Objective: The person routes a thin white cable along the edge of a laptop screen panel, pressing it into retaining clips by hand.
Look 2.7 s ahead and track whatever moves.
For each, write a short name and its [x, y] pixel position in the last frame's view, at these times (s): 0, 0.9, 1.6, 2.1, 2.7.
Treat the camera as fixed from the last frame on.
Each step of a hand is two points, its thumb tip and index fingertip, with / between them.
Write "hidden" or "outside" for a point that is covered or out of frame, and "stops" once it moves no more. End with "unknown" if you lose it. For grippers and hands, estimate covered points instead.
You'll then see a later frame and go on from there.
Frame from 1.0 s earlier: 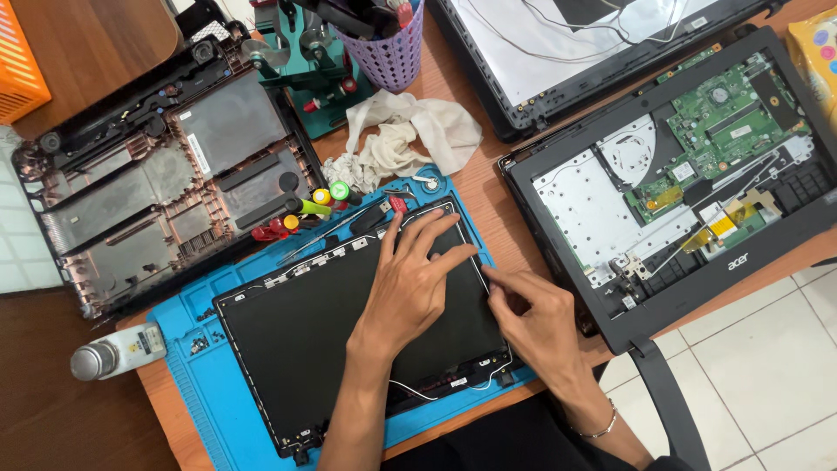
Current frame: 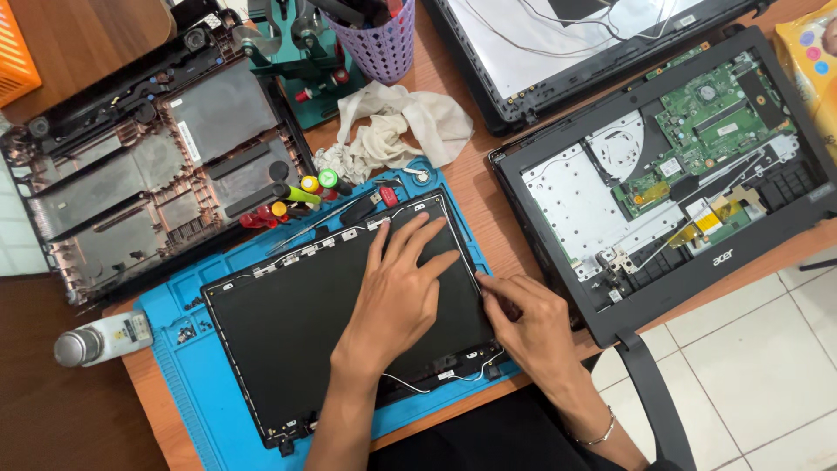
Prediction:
right hand: [487, 293]/[482, 275] [482, 307]/[489, 291] [487, 310]/[501, 302] [491, 307]/[502, 306] [478, 297]/[485, 279]

